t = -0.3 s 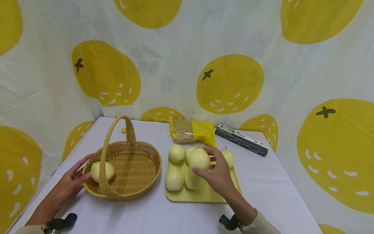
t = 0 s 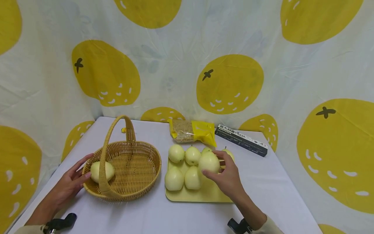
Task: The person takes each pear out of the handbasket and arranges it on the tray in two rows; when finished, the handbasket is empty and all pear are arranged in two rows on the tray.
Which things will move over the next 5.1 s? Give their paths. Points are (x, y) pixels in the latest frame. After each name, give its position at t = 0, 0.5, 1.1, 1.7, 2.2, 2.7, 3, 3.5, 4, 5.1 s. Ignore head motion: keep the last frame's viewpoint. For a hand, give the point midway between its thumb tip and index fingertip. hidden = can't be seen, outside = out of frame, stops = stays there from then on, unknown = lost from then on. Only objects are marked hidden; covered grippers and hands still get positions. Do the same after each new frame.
pale yellow pear: (209, 163) (216, 170) (213, 179) stops
right hand: (210, 161) (219, 168) (215, 178) (215, 177) (216, 175) (215, 169) (210, 166) (192, 160) (169, 157) (125, 155)

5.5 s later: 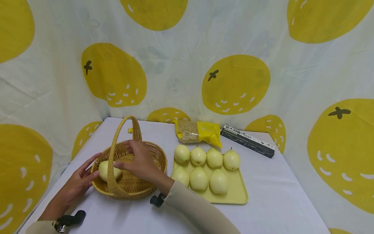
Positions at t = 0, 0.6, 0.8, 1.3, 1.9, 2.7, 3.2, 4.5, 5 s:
pale yellow pear: (110, 171) (109, 171) (109, 171) (109, 171) (115, 164) (122, 152) (136, 150) (182, 159) (203, 164)
right hand: (120, 154) (112, 156) (112, 160) (107, 169) (114, 165) (119, 152) (134, 149) (182, 156) (204, 161)

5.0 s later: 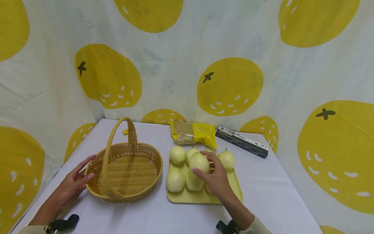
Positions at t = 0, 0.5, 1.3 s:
pale yellow pear: (199, 164) (218, 169) (234, 176)
right hand: (200, 161) (219, 164) (235, 170)

